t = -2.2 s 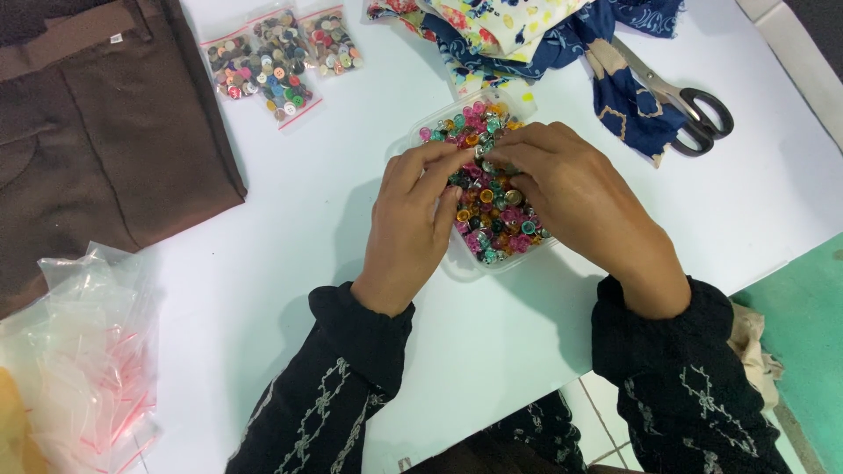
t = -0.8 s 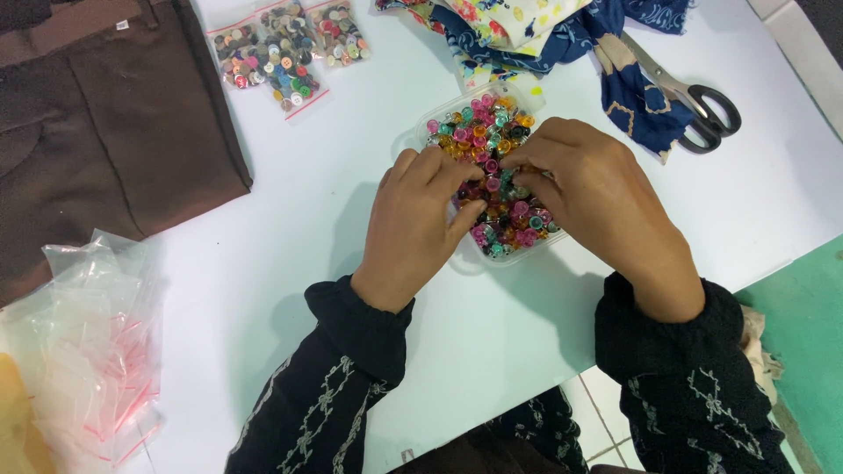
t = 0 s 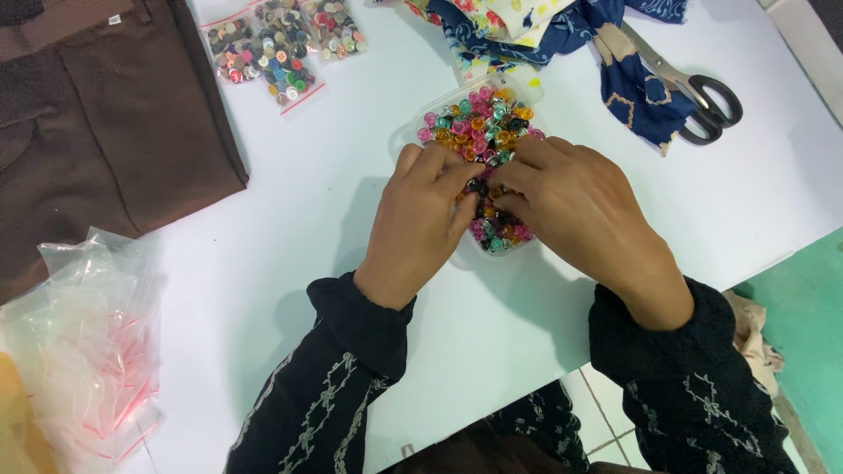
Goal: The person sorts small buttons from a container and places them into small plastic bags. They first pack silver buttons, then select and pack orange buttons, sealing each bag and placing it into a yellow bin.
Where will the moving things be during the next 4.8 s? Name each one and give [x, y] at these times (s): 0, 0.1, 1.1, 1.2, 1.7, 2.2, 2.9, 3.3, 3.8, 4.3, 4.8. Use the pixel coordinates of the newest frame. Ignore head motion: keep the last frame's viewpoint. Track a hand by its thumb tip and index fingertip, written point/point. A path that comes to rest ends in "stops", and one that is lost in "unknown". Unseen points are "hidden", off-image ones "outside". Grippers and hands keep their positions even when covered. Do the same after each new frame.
left hand: [470, 195]/[481, 168] [476, 198]/[485, 168] [470, 212]/[475, 179] [424, 227]/[428, 200] [313, 263]/[329, 245] [413, 183]/[425, 151] [446, 162]/[446, 161] [455, 152]/[464, 144] [473, 148]/[468, 167] [474, 161]/[483, 158] [478, 142]/[487, 122]
right hand: [505, 190]/[495, 180] [509, 190]/[498, 180] [504, 217]/[495, 203] [464, 234]/[455, 230] [361, 276]/[340, 271] [467, 149]/[446, 127] [475, 141]/[466, 144] [497, 116]/[481, 107] [483, 148]/[481, 146] [486, 139]/[480, 142] [495, 131]/[485, 132]

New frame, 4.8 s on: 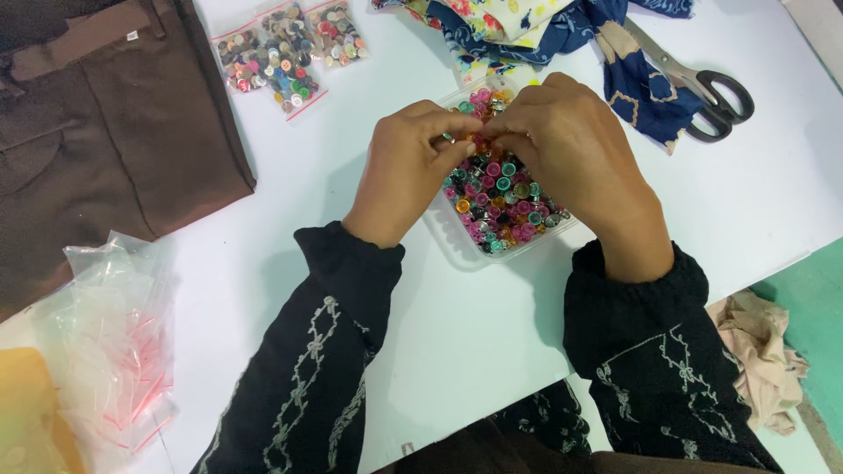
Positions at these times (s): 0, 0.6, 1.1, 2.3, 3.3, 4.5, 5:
left hand: [475, 145]/[484, 125] [452, 150]/[455, 172] [473, 146]/[479, 146] [297, 272]/[294, 251] [332, 281]/[311, 248] [318, 284]/[299, 251] [319, 286]/[298, 251]
right hand: [492, 134]/[482, 135] [503, 145]/[497, 153] [501, 138]/[501, 151] [330, 259]/[334, 251] [347, 274]/[324, 242] [333, 282]/[315, 244] [331, 269]/[316, 253]

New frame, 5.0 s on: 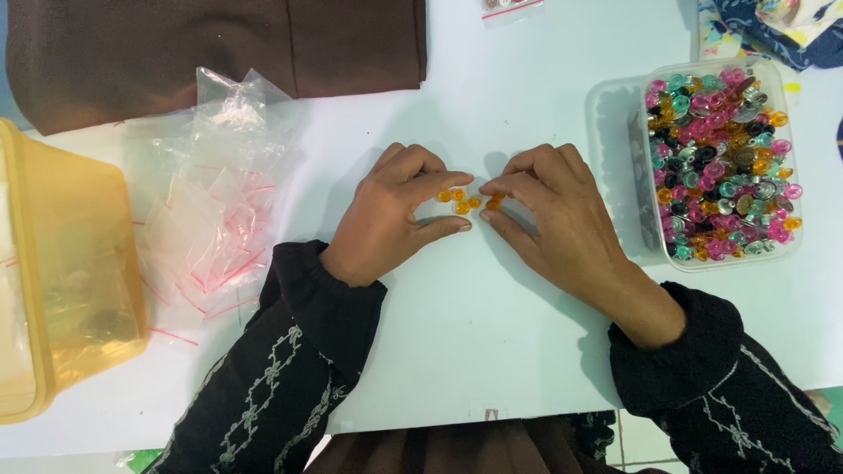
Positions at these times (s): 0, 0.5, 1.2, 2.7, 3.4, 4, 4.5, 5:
bunch of orange buttons: [468, 201] [471, 200] [477, 196] [479, 194] stops
left hand: [467, 222]/[469, 176] [468, 222]/[467, 152] [472, 224]/[468, 166] [465, 198]/[485, 167] [464, 199]/[484, 168] [458, 199]/[486, 166] [465, 193]/[472, 184] [454, 203]/[470, 175]
right hand: [488, 209]/[484, 186] [479, 201]/[456, 196] [490, 218]/[479, 178] [488, 214]/[492, 171] [505, 202]/[495, 171] [515, 200]/[497, 170] [503, 200]/[500, 184] [504, 201]/[498, 171]

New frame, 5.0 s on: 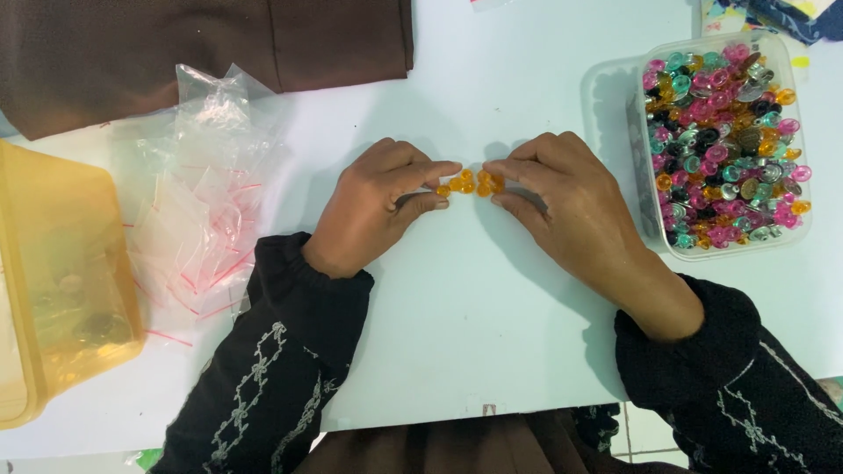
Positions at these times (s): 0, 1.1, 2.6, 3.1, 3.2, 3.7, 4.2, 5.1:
left hand: [445, 197]/[458, 167] [475, 194]/[474, 159] [472, 201]/[474, 163] [475, 196]/[486, 157] [475, 198]/[488, 157] [471, 196]/[486, 157] [462, 194]/[477, 158] [463, 196]/[472, 154]

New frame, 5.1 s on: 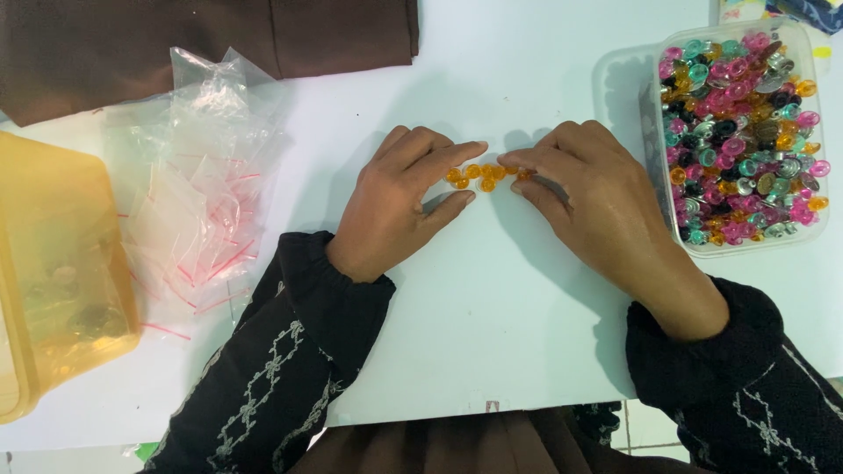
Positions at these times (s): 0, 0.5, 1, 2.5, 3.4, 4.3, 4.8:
small clear zip bag with red seal: hidden hidden hidden hidden [144, 301] [415, 143] [440, 181]
left hand: [469, 188]/[481, 145] [468, 188]/[482, 145] [466, 186]/[478, 145] [220, 328]/[164, 300] [201, 315]/[52, 307] [409, 147]/[411, 138] [431, 194]/[427, 187]
right hand: [519, 180]/[506, 153] [491, 190]/[493, 155] [528, 175]/[513, 140] [277, 260]/[246, 235] [129, 260]/[121, 270] [482, 177]/[471, 147] [474, 184]/[471, 163]

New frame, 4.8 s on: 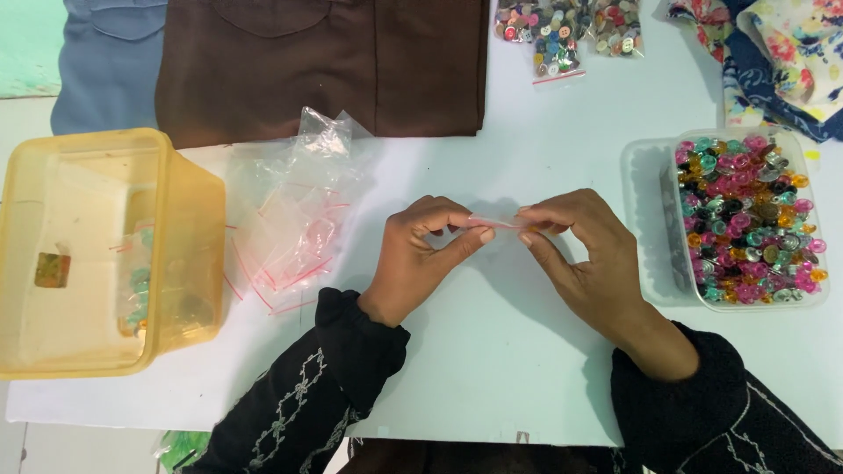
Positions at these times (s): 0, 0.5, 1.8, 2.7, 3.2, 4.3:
small clear zip bag with red seal: [497, 224] [498, 228] [478, 250] [465, 240] [460, 246] [474, 239]
left hand: [488, 233]/[486, 227] [489, 234]/[488, 232] [504, 268]/[503, 223] [492, 250]/[487, 209] [486, 229]/[479, 219] [502, 242]/[495, 200]
right hand: [524, 229]/[523, 212] [524, 230]/[519, 219] [509, 264]/[503, 264] [495, 266]/[482, 257] [478, 278]/[472, 270] [496, 264]/[486, 250]

